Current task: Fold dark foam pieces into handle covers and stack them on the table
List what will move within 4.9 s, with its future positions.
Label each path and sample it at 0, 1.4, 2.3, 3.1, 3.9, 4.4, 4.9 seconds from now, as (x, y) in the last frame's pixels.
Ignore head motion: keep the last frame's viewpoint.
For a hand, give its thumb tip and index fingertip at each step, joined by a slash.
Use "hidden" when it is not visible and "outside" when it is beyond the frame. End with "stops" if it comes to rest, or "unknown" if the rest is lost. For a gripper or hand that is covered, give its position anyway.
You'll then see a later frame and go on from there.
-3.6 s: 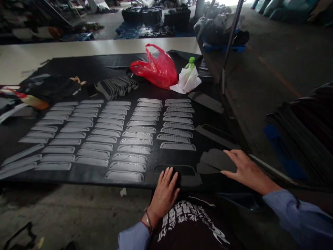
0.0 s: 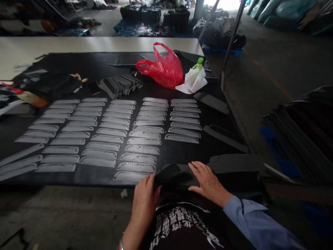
narrow glued black foam strip: (166, 174) (182, 172) (178, 171) (180, 170) (184, 170) stops
left hand: (157, 185)/(156, 174) (173, 184)/(174, 179) (172, 181)/(171, 170) (172, 180)/(172, 171) (168, 182)/(176, 173) (170, 183)/(176, 172) (173, 183)/(182, 172)
right hand: (191, 185)/(188, 168) (190, 177)/(187, 168) (186, 176)/(183, 166) (186, 176)/(182, 166) (207, 176)/(204, 174) (205, 173)/(205, 177) (204, 172)/(206, 177)

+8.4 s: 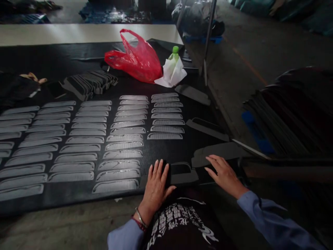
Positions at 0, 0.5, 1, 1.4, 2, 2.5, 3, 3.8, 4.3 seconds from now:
wide dark gray foam panel: (214, 153) (214, 153) (214, 153) (214, 153) (218, 154) (212, 156) (208, 150) (166, 174) (173, 175)
left hand: (172, 184)/(169, 165) (170, 183)/(174, 172) (165, 184)/(165, 173) (165, 183)/(165, 173) (164, 182)/(164, 170) (163, 182)/(156, 163) (166, 182)/(157, 164) (158, 192)/(158, 188) (162, 175)/(163, 168)
right hand: (207, 168)/(205, 158) (184, 179)/(179, 169) (184, 179)/(178, 169) (184, 179)/(179, 170) (217, 160)/(210, 146) (214, 161)/(211, 147) (211, 156)/(208, 141) (162, 185)/(155, 165) (184, 142)/(182, 137)

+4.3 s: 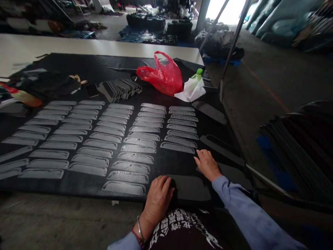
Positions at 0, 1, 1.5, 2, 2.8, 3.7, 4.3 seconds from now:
narrow glued black foam strip: (177, 148) (176, 150) (176, 152) (174, 152) (183, 205) (206, 182) (193, 181)
left hand: (171, 188)/(173, 180) (181, 166)/(178, 165) (178, 154)/(175, 159) unknown
right hand: (196, 157)/(194, 151) (189, 161)/(191, 158) (187, 163)/(188, 156) (184, 166)/(187, 166) (191, 213)/(183, 201) (204, 191)/(208, 183) (195, 189)/(196, 179)

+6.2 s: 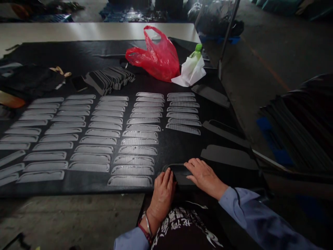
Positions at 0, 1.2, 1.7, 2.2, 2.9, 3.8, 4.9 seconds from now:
left hand: (172, 182)/(173, 172) (171, 183)/(176, 173) (171, 183)/(178, 173) (171, 183)/(178, 173) (172, 184)/(181, 172) (175, 184)/(182, 173) (179, 182)/(180, 171)
right hand: (189, 176)/(185, 167) (189, 177)/(185, 166) (212, 173)/(211, 174) (209, 171)/(210, 173) (209, 169)/(210, 173) (209, 169)/(211, 173) (188, 155)/(187, 146)

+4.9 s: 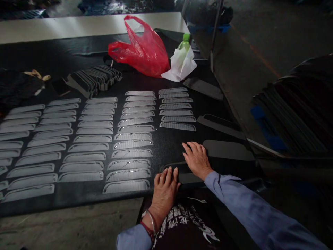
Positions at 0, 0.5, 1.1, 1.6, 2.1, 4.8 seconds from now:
narrow glued black foam strip: (177, 126) (177, 126) (177, 126) (177, 126) (177, 126) (185, 153)
left hand: (178, 182)/(177, 170) (176, 182)/(174, 171) (173, 182)/(171, 172) (179, 182)/(175, 166) (180, 182)/(179, 161) (173, 172)/(174, 158)
right hand: (185, 154)/(183, 145) (173, 155)/(171, 144) (171, 159)/(169, 149) (188, 187)/(183, 164) (220, 154)/(219, 142) (192, 174)/(191, 179)

